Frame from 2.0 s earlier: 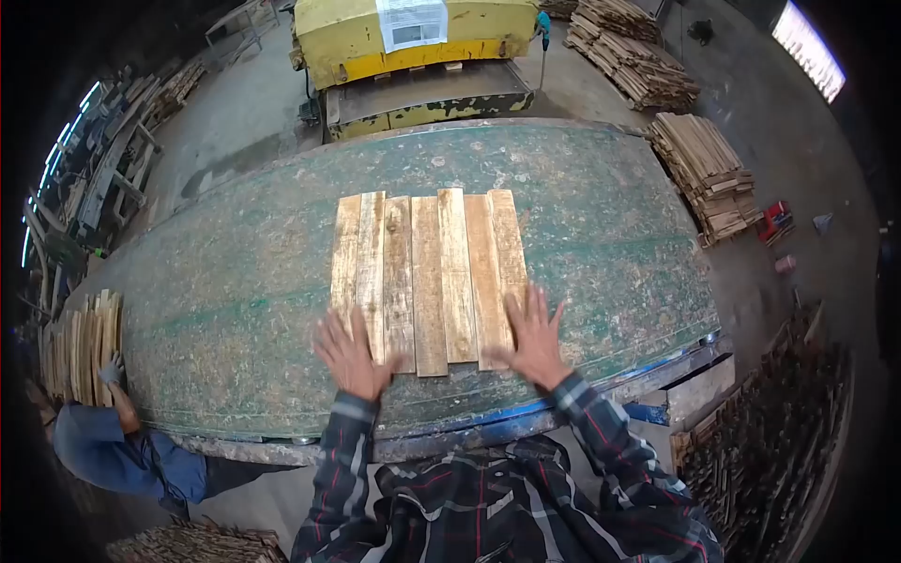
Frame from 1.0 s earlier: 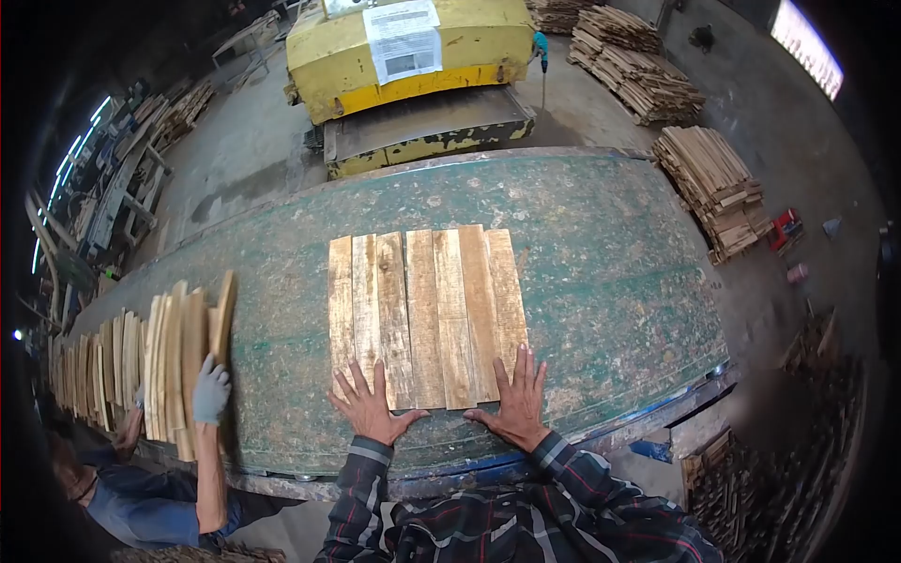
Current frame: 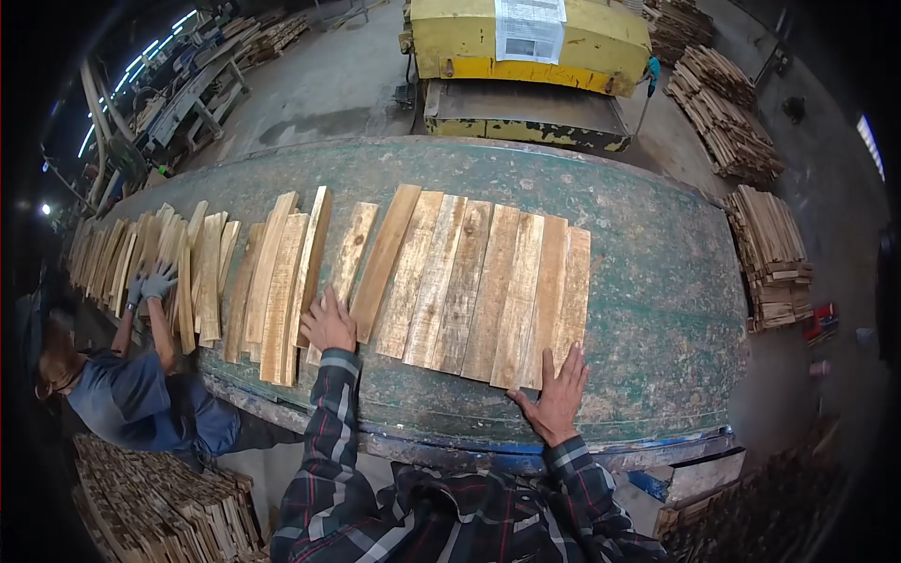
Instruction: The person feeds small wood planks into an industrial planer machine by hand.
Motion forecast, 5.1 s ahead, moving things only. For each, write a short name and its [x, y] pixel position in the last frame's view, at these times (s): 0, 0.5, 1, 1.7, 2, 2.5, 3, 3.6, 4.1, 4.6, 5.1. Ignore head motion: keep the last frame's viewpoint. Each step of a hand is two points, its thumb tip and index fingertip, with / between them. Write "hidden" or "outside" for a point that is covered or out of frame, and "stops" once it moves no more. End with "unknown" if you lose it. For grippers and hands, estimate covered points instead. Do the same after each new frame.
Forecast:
batch of wood planks: [486, 291] [497, 289] [541, 274] [545, 94] [539, 81] hidden hidden hidden hidden hidden hidden
brown wood plank: [384, 262] [390, 251] [451, 245] [499, 88] [492, 75] hidden hidden hidden hidden hidden hidden
batch of wood planks: [282, 286] [282, 286] [282, 286] [282, 286] [282, 286] [396, 236] [329, 262] [419, 245] [528, 273] [507, 278] [529, 283]
left hand: [340, 304]/[328, 285] [378, 306]/[355, 292] [485, 374]/[443, 313] [519, 110]/[496, 101] [486, 248]/[488, 244] [361, 300]/[334, 274] [321, 288]/[293, 277] [376, 313]/[357, 270] [415, 271]/[389, 255] [330, 286]/[298, 274] [449, 317]/[414, 284]
right hand: [509, 392]/[548, 348] [513, 391]/[551, 349] [551, 387]/[589, 344] [581, 111]/[591, 92] [624, 207]/[626, 210] [533, 362]/[542, 338] [384, 304]/[417, 263] [522, 298]/[547, 255] [576, 313]/[597, 291] [571, 333]/[590, 311] [507, 407]/[537, 341]

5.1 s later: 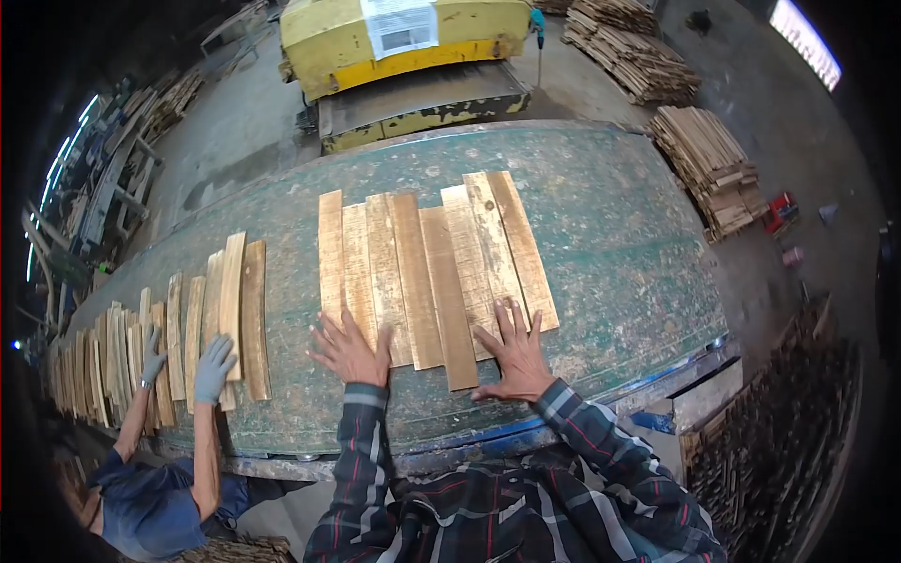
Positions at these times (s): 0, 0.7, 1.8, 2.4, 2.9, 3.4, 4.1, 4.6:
batch of wood planks: [429, 274] [437, 248] [425, 66] [425, 66] [425, 66] [425, 66] hidden hidden
pale wood plank: hidden hidden hidden [292, 329] [393, 294] [473, 197] [477, 99] [491, 232]
batch of wood planks: [225, 324] [225, 324] [225, 324] [252, 345] [346, 320] [360, 297] [365, 281] [360, 296]
left hand: [390, 326]/[347, 305] [405, 384]/[355, 316] [385, 193]/[375, 182] [291, 344]/[254, 336] [397, 319]/[347, 304] [395, 314]/[366, 292] stops
right hand: [474, 395]/[482, 322] [493, 359]/[513, 291] [486, 169]/[498, 174] [484, 334]/[493, 307] [402, 359]/[404, 324] [468, 255]/[479, 222] [471, 132]/[480, 114] [495, 307]/[504, 269]

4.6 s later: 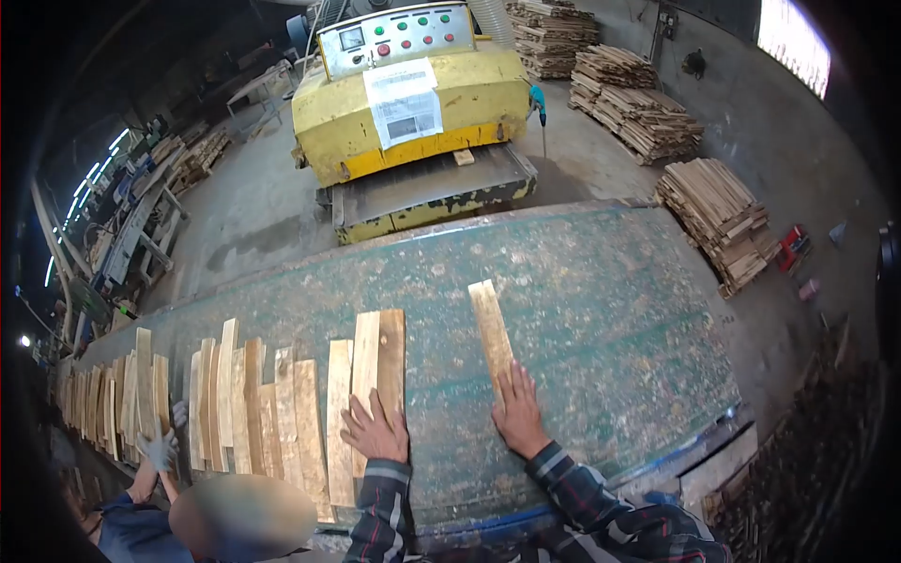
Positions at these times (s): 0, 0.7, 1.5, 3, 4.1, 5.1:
pale wood plank: [491, 335] [484, 381] [483, 399] [509, 343] [459, 160] hidden
batch of wood planks: [366, 394] [332, 422] [384, 412] [431, 369] [420, 170] hidden
batch of wood planks: hidden [223, 403] [223, 403] [223, 403] [223, 403] [295, 384]
left hand: [396, 411]/[370, 392] [287, 444]/[260, 442] [426, 503]/[403, 465] [437, 460]/[397, 407] [370, 266]/[350, 242] [250, 417]/[230, 415]
right hand: [495, 407]/[503, 371] [493, 436]/[502, 406] [484, 484]/[505, 427] [472, 457]/[499, 396] [453, 268]/[462, 276] [380, 437]/[389, 398]

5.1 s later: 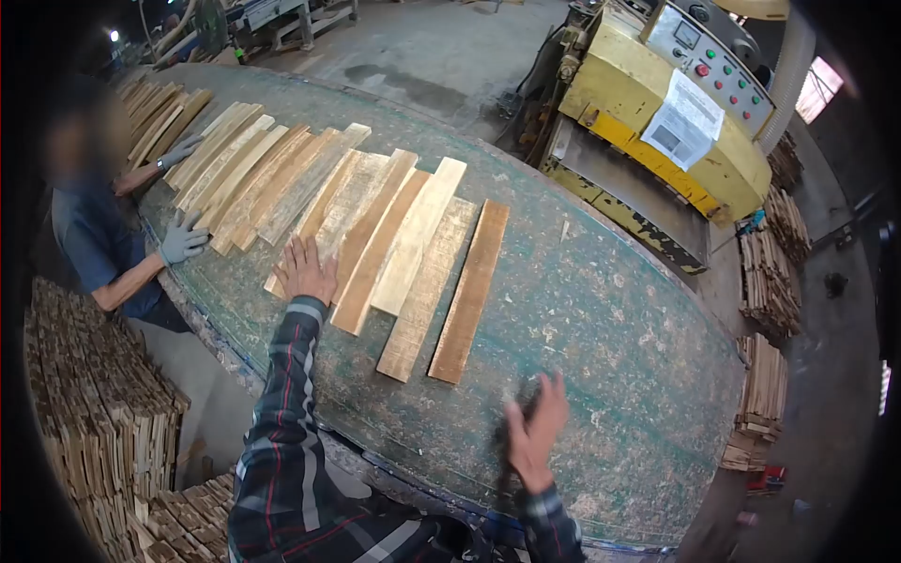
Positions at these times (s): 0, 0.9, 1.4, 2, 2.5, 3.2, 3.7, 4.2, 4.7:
batch of wood planks: [394, 253] [569, 369] [570, 349] [581, 331] [632, 171] [632, 171] hidden hidden hidden
batch of wood planks: [246, 176] [246, 176] [246, 176] [246, 176] [246, 176] [320, 220] [336, 237] [457, 292] [590, 366]
left hand: [334, 258]/[308, 238] [532, 469]/[540, 405] [540, 424]/[545, 359] [552, 402]/[562, 352] [613, 200]/[614, 175] [284, 270]/[259, 238] [261, 217]/[243, 206] [404, 303]/[374, 256] [524, 456]/[533, 392]
right hand: [509, 405]/[545, 376] [555, 495]/[617, 450] [581, 462]/[630, 430] [597, 416]/[624, 389] [672, 238]/[666, 236] [550, 451]/[559, 462] [416, 361]/[430, 351] [457, 380]/[516, 368] [575, 469]/[626, 433]

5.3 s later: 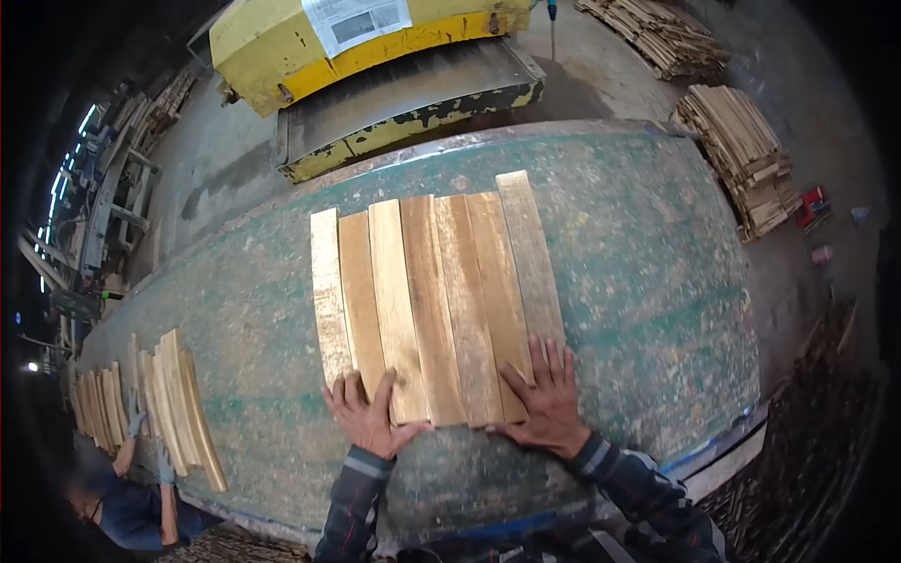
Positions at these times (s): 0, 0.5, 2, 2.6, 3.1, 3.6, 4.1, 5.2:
batch of wood planks: [436, 307] [383, 91] [418, 67] [418, 67] hidden hidden hidden hidden
batch of wood planks: [176, 405] [176, 405] [211, 393] [239, 378] [419, 364] [420, 346] [426, 342] [372, 85]
left hand: [433, 427]/[385, 374] [351, 120]/[323, 113] [181, 428]/[171, 430] [215, 412]/[198, 423] [389, 420]/[326, 397] [426, 452]/[368, 405] [444, 454]/[392, 401] [347, 373]/[337, 354]
right hand: [491, 425]/[504, 363] [423, 100]/[436, 69] [252, 471]/[257, 435] [297, 473]/[297, 420] [526, 474]/[544, 405] [517, 439]/[534, 375] [488, 444]/[497, 391] [526, 314]/[553, 324]

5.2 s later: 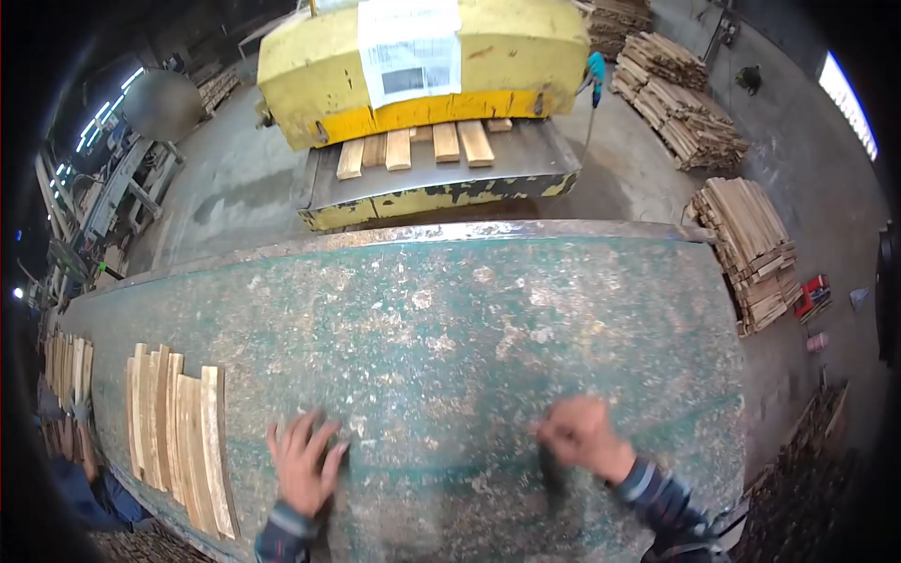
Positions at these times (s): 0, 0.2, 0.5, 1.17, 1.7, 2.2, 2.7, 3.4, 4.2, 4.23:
batch of wood planks: [176, 434] [176, 434] [176, 434] [204, 442] [377, 440] [419, 437] [417, 420] [419, 420] hidden hidden
pale wood plank: [215, 450] [215, 450] [215, 450] [233, 454] [479, 437] [523, 421] [521, 399] [524, 404] [547, 425] [547, 425]
left hand: [341, 449]/[333, 428] [293, 555]/[274, 537] [207, 539]/[182, 524] [166, 451]/[154, 448] [320, 464]/[267, 451] [428, 538]/[369, 492] [390, 519]/[365, 492] [389, 519]/[366, 494] unknown
right hand: [533, 425]/[557, 436] [483, 559]/outside outside [233, 520]/[233, 489] [444, 535]/[479, 484] [477, 557]/[504, 502] [519, 433]/[537, 394] [527, 450]/[531, 420] [598, 476]/[614, 454] [597, 477]/[612, 455]

